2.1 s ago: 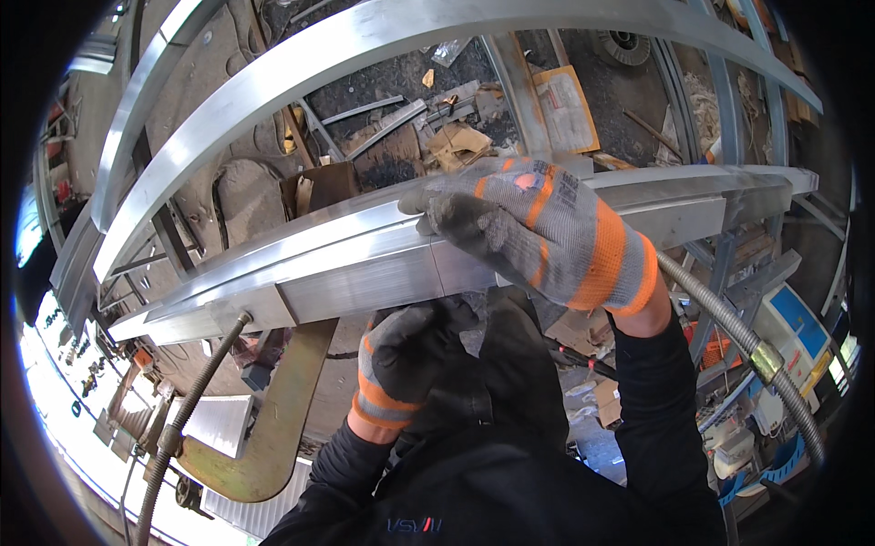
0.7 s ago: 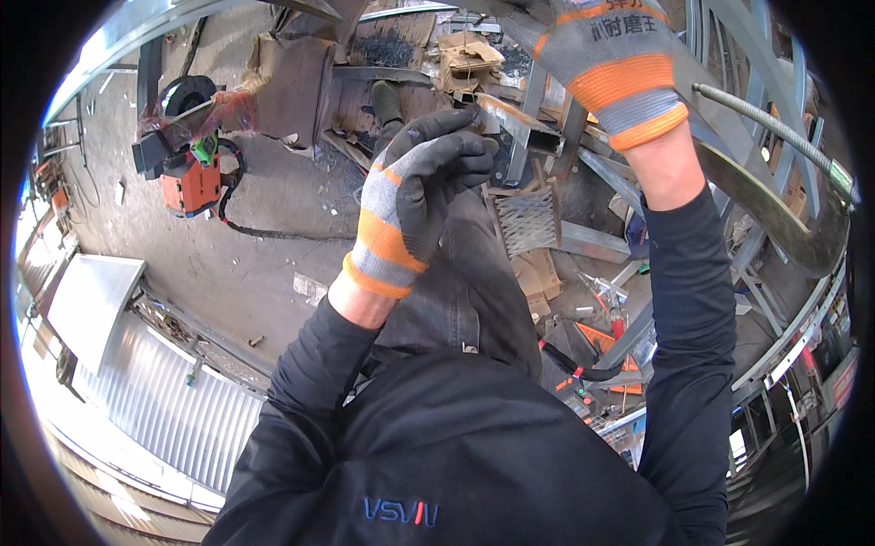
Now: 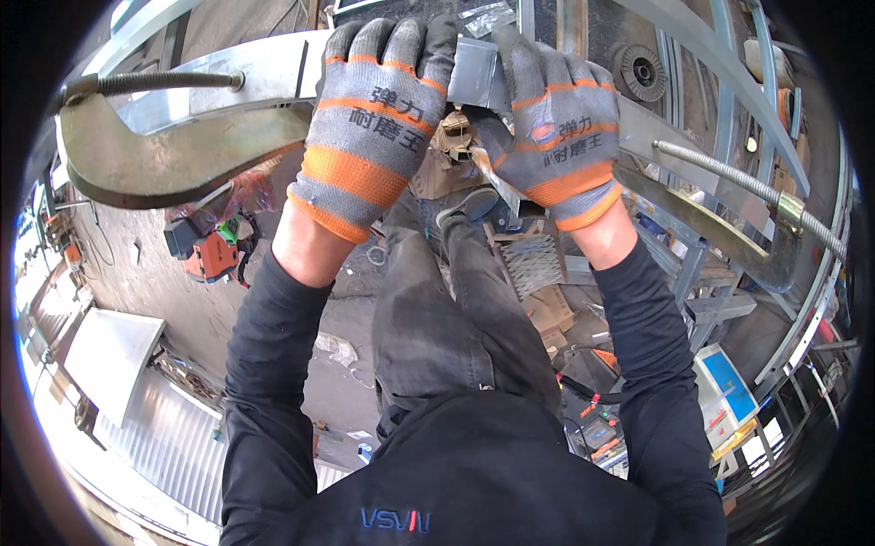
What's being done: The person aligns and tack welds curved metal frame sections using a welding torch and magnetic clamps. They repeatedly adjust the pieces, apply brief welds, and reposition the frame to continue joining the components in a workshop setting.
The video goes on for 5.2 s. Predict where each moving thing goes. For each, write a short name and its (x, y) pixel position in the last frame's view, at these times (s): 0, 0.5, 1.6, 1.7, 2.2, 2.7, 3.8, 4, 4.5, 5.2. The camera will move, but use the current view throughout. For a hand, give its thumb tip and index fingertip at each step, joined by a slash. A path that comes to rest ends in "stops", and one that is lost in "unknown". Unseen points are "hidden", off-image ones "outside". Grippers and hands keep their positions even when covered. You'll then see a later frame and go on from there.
curved metal beam with C-clamps attached: (472, 71) (487, 78) (548, 102) (548, 102) (548, 102) (548, 102) (613, 107) (582, 95) (529, 95) (551, 61)
handheld welding torch: hidden hidden hidden hidden hidden hidden (628, 357) (622, 344) (622, 349) (662, 400)
short curved metal strip: hidden hidden (314, 55) (349, 44) (345, 19) (355, 20) (363, 11) stops
left hand: (418, 100)/(448, 25) (450, 111)/(478, 27) (469, 59)/(438, 41) (471, 49)/(444, 30) (456, 19)/outside (543, 35)/outside (410, 174)/(472, 99) (405, 144)/(444, 63) (408, 105)/(437, 69) (398, 59)/(408, 26)
right hand: (486, 116)/(496, 29) (504, 197)/(527, 121) (636, 317)/(652, 294) (638, 323)/(654, 301) (615, 344)/(628, 325) (572, 354)/(589, 340) (635, 364)/(638, 371) (625, 356)/(628, 360) (621, 360)/(623, 365) (600, 453)/(607, 453)

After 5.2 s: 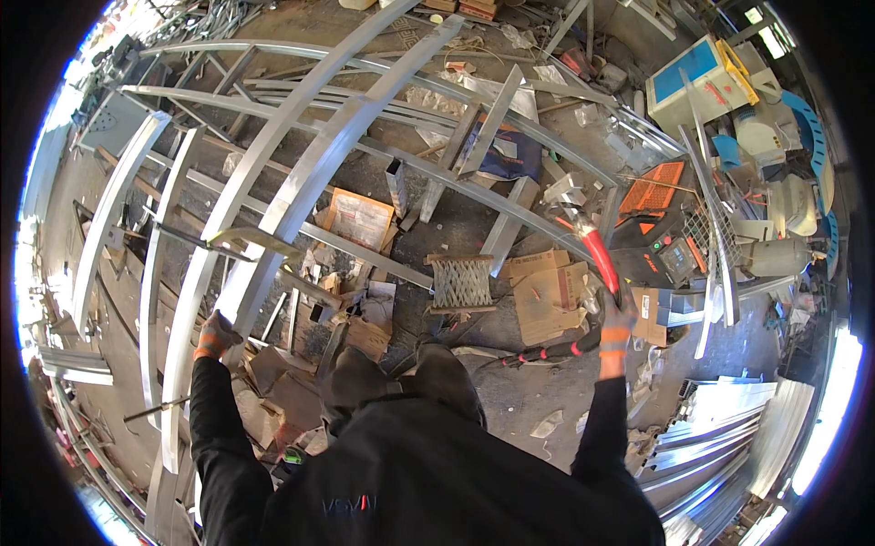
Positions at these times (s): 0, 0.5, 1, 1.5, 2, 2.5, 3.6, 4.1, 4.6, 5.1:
curved metal beam with C-clamps attached: (267, 259) (256, 288) (250, 297) (246, 300) (242, 315) (236, 321) (228, 324) (231, 322) (229, 322) (224, 324)
handheld welding torch: (571, 207) (587, 279) (385, 328) (379, 310) (355, 293) (304, 305) (261, 343) (254, 350) (246, 351) (246, 350)
left hand: (240, 337)/(228, 326) (241, 319)/(235, 312) (250, 321)/(226, 303) (245, 333)/(222, 312) (253, 340)/(226, 319) (254, 359)/(232, 336) (247, 354)/(226, 332) (251, 355)/(233, 334) (250, 356)/(231, 333) (242, 351)/(221, 332)
right hand: (608, 296)/(619, 286) (540, 387)/(562, 371) (400, 440)/(416, 411) (405, 407)/(415, 365) (389, 398)/(396, 353) (317, 376)/(314, 350) (270, 393)/(261, 359) (264, 384)/(244, 343) (254, 372)/(240, 347) (251, 375)/(241, 347)

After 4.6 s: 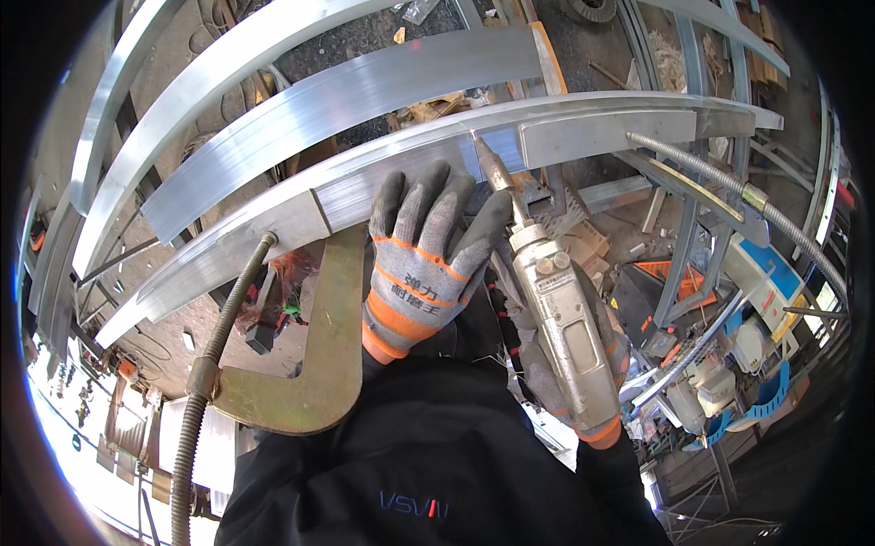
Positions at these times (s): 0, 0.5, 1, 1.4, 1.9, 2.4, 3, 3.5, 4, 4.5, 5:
curved metal beam with C-clamps attached: (476, 149) (476, 150) (475, 149) (474, 147) (475, 147) (475, 146) (427, 103) stops
handheld welding torch: (558, 303) (560, 303) (560, 301) (559, 299) (562, 300) (567, 296) (614, 306) (615, 356) (533, 358) (539, 369) (534, 349)
left hand: (478, 250)/(497, 197) (474, 235)/(478, 178) (471, 238)/(475, 184) (473, 239)/(477, 184) (471, 239)/(477, 185) (468, 237)/(474, 190) (433, 317)/(432, 278) (471, 225)/(467, 198) (443, 112)/(455, 118) (451, 191)/(457, 190) (503, 394)/(512, 378)
right hand: (546, 347)/(553, 286) (548, 358)/(557, 291) (554, 363)/(569, 288) (560, 369)/(579, 292) (551, 378)/(574, 294) (555, 379)/(577, 291) (644, 349)/(604, 295) (645, 364)/(619, 334) (517, 373)/(541, 339) (520, 390)/(534, 362) (514, 365)/(527, 352)

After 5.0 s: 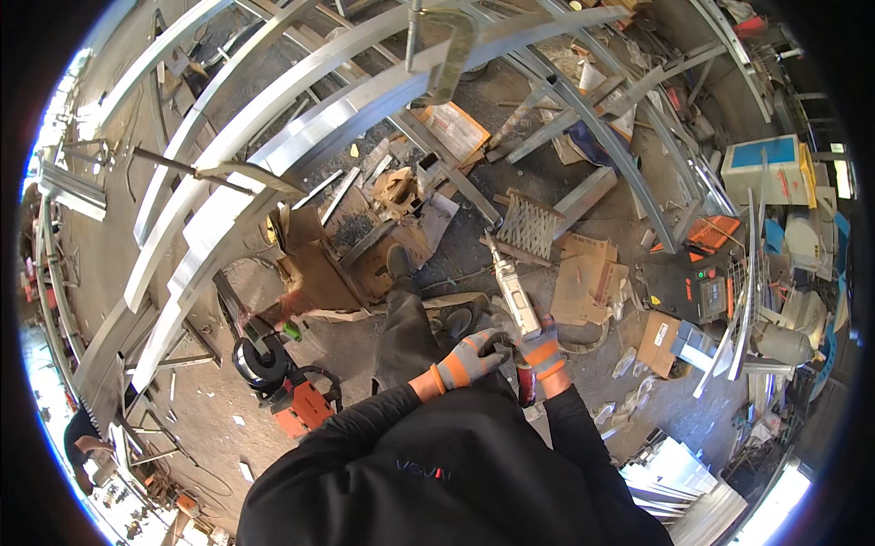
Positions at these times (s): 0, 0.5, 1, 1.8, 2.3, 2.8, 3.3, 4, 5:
curved metal beam with C-clamps attached: (312, 150) (312, 150) (312, 150) (312, 150) (312, 150) (312, 150) (312, 150) (312, 150) (345, 135)
handheld welding torch: (514, 298) (530, 336) (509, 331) (546, 280) (626, 259) (588, 267) (580, 259) (545, 198) (445, 206)
left hand: (500, 354)/(505, 335) (490, 327)/(501, 326) (482, 235)/(486, 242) (471, 178)/(479, 179) (474, 190)/(465, 202) (469, 189)/(465, 203) (461, 184)/(456, 194) (446, 146)/(439, 129) (267, 213)/(259, 194)
right hand: (504, 325)/(510, 304) (511, 363)/(524, 336) (487, 354)/(509, 325) (543, 298)/(553, 274) (608, 283)/(623, 256) (580, 282)/(585, 251) (576, 277)/(580, 242) (530, 246)/(536, 169) (427, 249)/(444, 173)

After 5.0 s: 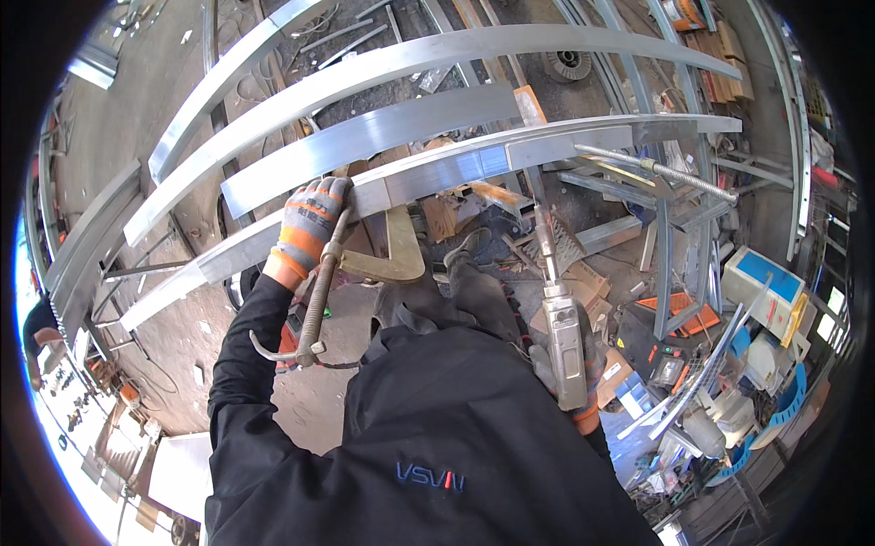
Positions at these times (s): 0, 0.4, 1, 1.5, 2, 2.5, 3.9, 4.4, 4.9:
curved metal beam with C-clamps attached: (472, 162) (475, 181) (470, 184) (475, 187) (473, 186) (473, 186) (486, 178) stops
handheld welding torch: (562, 334) (570, 321) (565, 312) (567, 303) (564, 298) (566, 301) (544, 264) stops
short curved metal strip: (364, 135) (364, 135) (364, 135) (364, 135) (365, 136) (243, 81) (234, 143) stops
left hand: (349, 213)/(344, 186) (358, 245)/(348, 212) (358, 236)/(356, 210) (355, 241)/(357, 194) (356, 172)/(361, 113) (257, 126)/(221, 87) (487, 244)/(491, 193) (494, 250)/(492, 197) (487, 253)/(487, 199)
right hand: (530, 355)/(576, 309) (539, 340)/(579, 290) (537, 333)/(575, 289) (532, 320)/(577, 286) (529, 323)/(569, 293) (530, 326)/(575, 295) (527, 311)/(528, 271) (528, 317)/(534, 273) (535, 319)/(540, 272)

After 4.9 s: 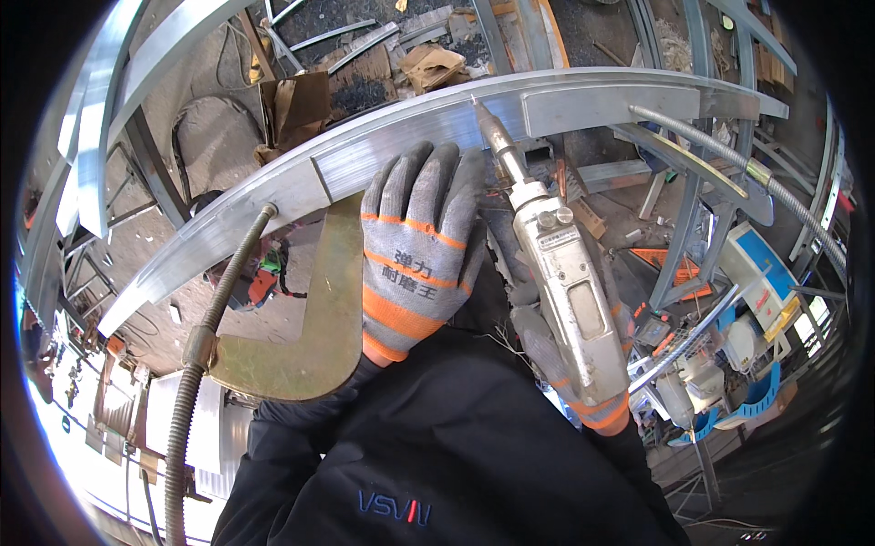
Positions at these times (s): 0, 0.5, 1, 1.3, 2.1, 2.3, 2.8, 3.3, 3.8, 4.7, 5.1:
handheld welding torch: (562, 268) (564, 269) (564, 267) (564, 270) (567, 278) (566, 280) (565, 285) (565, 290) (565, 295) (564, 304) (564, 308)
left hand: (469, 235)/(476, 152) (466, 235)/(474, 171) (461, 248)/(468, 191) (462, 248)/(467, 194) (465, 241)/(467, 190) (464, 245)/(467, 193) (429, 263)/(436, 229) (406, 262)/(402, 235) (414, 266)/(401, 235) (401, 265)/(392, 232) (396, 266)/(404, 243)
right hand: (529, 349)/(546, 273) (613, 325)/(544, 270) (625, 317)/(528, 283) (630, 318)/(527, 282) (634, 334)/(544, 295) (633, 336)/(544, 299) (628, 335)/(542, 302) (632, 333)/(546, 296) (635, 337)/(541, 292) (626, 333)/(552, 292) (626, 326)/(560, 286)

